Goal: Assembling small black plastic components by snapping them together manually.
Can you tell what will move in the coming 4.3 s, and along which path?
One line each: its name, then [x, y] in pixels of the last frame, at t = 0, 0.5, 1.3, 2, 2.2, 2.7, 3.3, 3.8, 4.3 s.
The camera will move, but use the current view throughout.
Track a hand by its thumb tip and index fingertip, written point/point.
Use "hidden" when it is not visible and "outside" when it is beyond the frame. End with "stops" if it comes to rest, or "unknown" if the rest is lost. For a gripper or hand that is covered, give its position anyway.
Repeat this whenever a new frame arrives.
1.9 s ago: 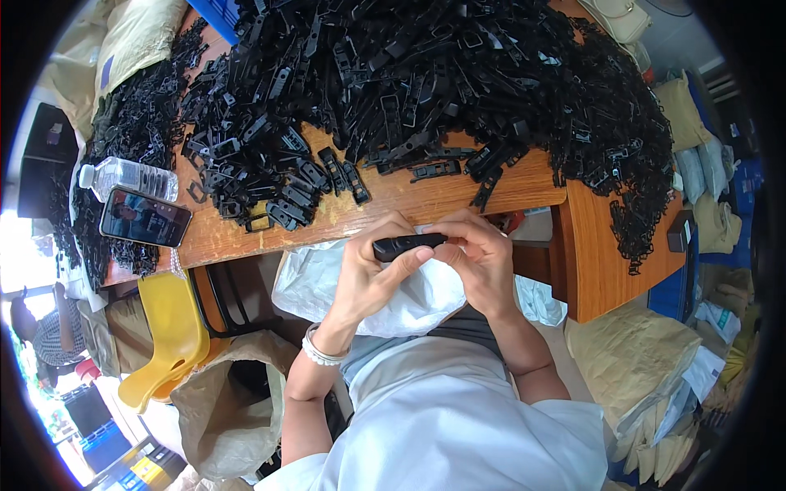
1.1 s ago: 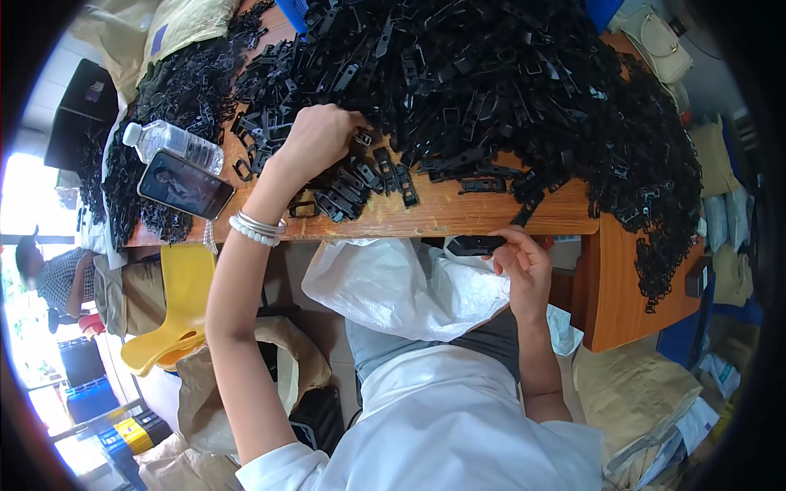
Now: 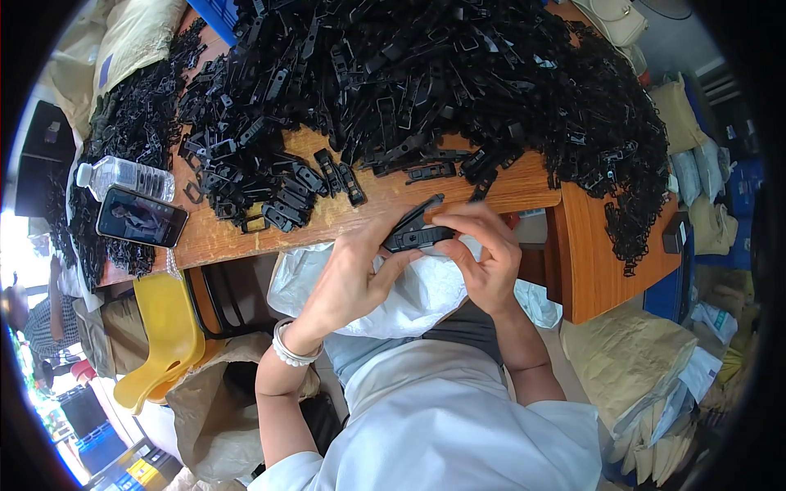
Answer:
black plastic latch assembly: [421, 238] [427, 256] hidden hidden hidden hidden hidden hidden hidden
black plastic base strip: [414, 216] [423, 245] hidden hidden hidden hidden hidden hidden hidden
black rectangular plastic frame: hidden hidden hidden hidden hidden [295, 165] [397, 201] [449, 223] [478, 221]
left hand: [414, 257]/[413, 212] [421, 278]/[420, 235] [279, 155]/[283, 148] [285, 159]/[286, 147] [290, 167]/[294, 151] [298, 171]/[283, 166] [408, 214]/[389, 213] [451, 242]/[448, 205] [410, 236]/[410, 216]
right hand: [437, 243]/[440, 215] [442, 261]/[440, 232] unknown

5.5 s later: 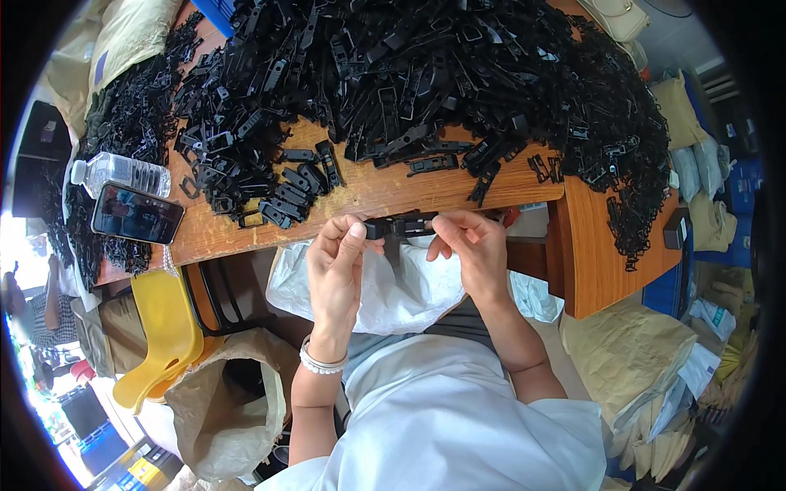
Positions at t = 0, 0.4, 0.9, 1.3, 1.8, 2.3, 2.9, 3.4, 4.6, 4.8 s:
black plastic latch lever: [382, 228] [396, 227] [403, 243] [427, 231] [417, 226] [393, 251] [400, 261] [409, 260] hidden hidden
black plastic base strip: hidden hidden hidden hidden hidden [394, 216] [401, 231] [410, 234] hidden hidden
left hand: [356, 225]/[364, 221] [390, 232]/[391, 234] [419, 246]/[410, 246] [305, 134]/[310, 114] [293, 134]/[294, 121] [389, 210]/[385, 205] [385, 239]/[387, 223] [401, 272]/[400, 227] [289, 164]/[294, 157] [283, 162]/[286, 157]
right hand: [432, 222]/[427, 228] [424, 239]/[424, 236] [429, 242]/[428, 228] [453, 232]/[450, 231] [441, 230]/[438, 226] [419, 252]/[417, 235] [421, 261]/[428, 249] [423, 255]/[423, 219] [457, 247]/[446, 241] [495, 217]/[488, 208]

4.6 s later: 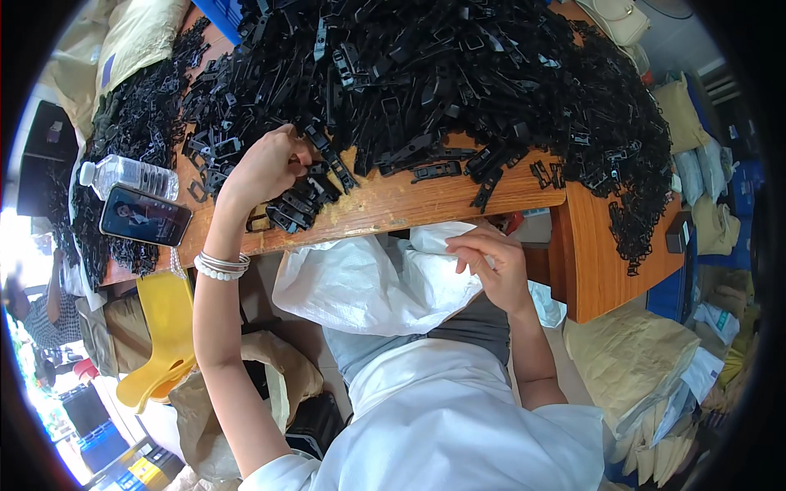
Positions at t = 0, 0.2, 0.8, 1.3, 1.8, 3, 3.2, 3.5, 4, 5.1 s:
black rectangular plastic frame: hidden [284, 159] [410, 216] [421, 241] [433, 229] [422, 239] hidden hidden hidden hidden
black plastic latch lever: [341, 173] [341, 173] [341, 173] [341, 173] [339, 171] [402, 231] [408, 238] [425, 230] [432, 233] [414, 262]
left hand: [295, 170]/[300, 164] [289, 169]/[292, 163] [411, 235]/[399, 184] [408, 241]/[401, 220] [309, 166]/[316, 156] [411, 233]/[410, 246] [427, 248]/[419, 244] [395, 225]/[394, 221] [301, 139]/[301, 131] [409, 276]/[408, 237]
right hand: [459, 252]/[448, 246] [496, 223]/[489, 214] [473, 227]/[479, 216] [433, 263]/[431, 246] [447, 244]/[444, 234] [427, 254]/[438, 247] [427, 250]/[435, 231] [441, 242]/[441, 223] [451, 241]/[450, 225] [431, 258]/[433, 224]

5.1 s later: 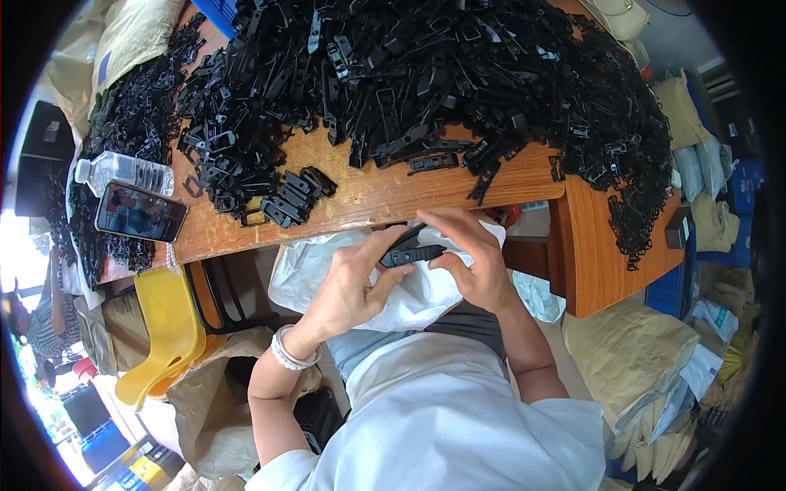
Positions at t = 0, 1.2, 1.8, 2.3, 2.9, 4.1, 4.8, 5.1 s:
black rectangular plastic frame: [318, 180] [318, 180] [336, 164] [314, 174] [428, 248] [481, 213] hidden hidden
small black spring clip: hidden [555, 167] [555, 167] [546, 175] [429, 256] hidden hidden hidden
black plastic latch lever: [483, 183] [483, 183] [483, 183] [483, 183] [483, 183] [464, 213] [447, 224] [431, 235]
left hand: [408, 270]/[406, 230] [310, 166]/[315, 156] [308, 179]/[315, 160] [315, 178]/[314, 168] [411, 240]/[432, 227] [443, 224]/[453, 217] [443, 233]/[440, 229] [301, 143]/[306, 133]
right hand: [430, 251]/[432, 217] [437, 268]/[428, 255] [515, 199]/[513, 192] [542, 189]/[546, 185] [443, 251]/[437, 242] [494, 214]/[488, 214] [464, 231]/[461, 212] [451, 239]/[448, 222]

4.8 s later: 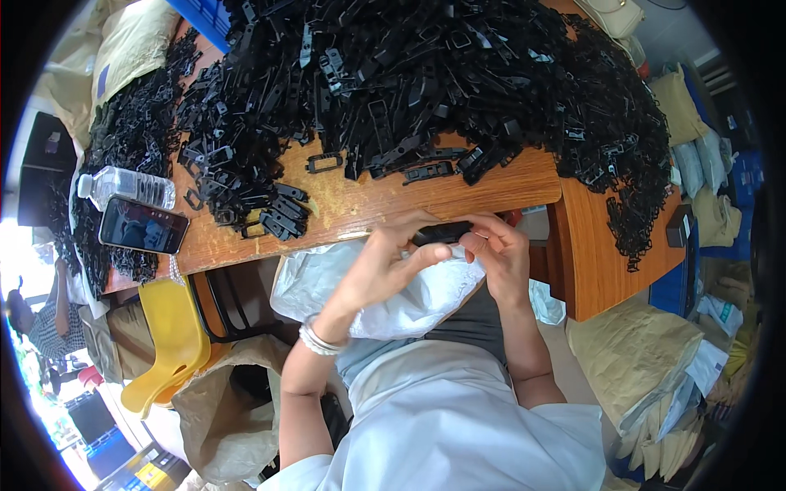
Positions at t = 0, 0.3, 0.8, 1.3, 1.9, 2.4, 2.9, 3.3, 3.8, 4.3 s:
black plastic latch lever: [442, 232] [428, 243] [424, 247] [420, 249] [414, 232] [411, 250] [413, 262] [410, 257] [405, 271] hidden
black plastic base strip: hidden hidden hidden hidden [331, 175] [398, 232] [405, 249] [407, 248] hidden hidden
black rectangular plastic frame: [324, 162] [324, 162] [324, 162] [324, 162] [324, 162] [324, 162] [324, 162] [324, 162] [323, 164] [330, 195]
left hand: [438, 242]/[435, 238] [297, 155]/[302, 145] [239, 129]/[242, 125] [274, 133]/[276, 128] [321, 205]/[315, 193] [385, 277]/[385, 233] [397, 277]/[395, 241] [403, 276]/[395, 241] [314, 178]/[318, 166] [334, 202]/[331, 189]
right hand: [459, 238]/[457, 219] [447, 247]/[444, 229] [442, 252]/[440, 236] [435, 255]/[435, 239] [431, 240]/[428, 221] [430, 257]/[429, 229] [427, 268]/[430, 223] [429, 266]/[432, 237] [449, 248]/[448, 233] [514, 166]/[530, 150]

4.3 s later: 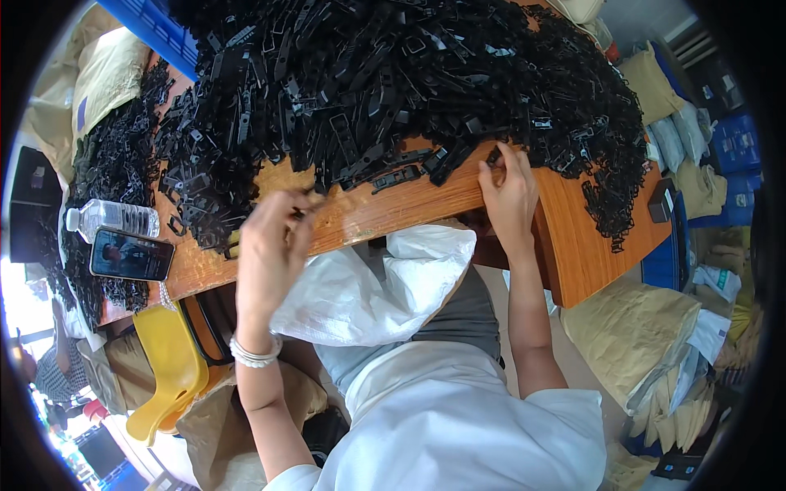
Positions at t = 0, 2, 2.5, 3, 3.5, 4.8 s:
black rectangular plastic frame: [302, 211] [417, 231] hidden hidden hidden hidden
black plastic latch lever: hidden [404, 219] [392, 237] [408, 225] [413, 228] [401, 248]
left hand: [307, 218]/[302, 205] [375, 217]/[398, 226] [406, 242]/[403, 246] [308, 201]/[309, 188] [250, 164]/[248, 158] [374, 281]/[381, 216]
right hand: [484, 162]/[499, 144] [440, 230]/[436, 233] [418, 252]/[426, 244] [426, 231]/[420, 218] [432, 230]/[426, 218] [419, 247]/[413, 225]

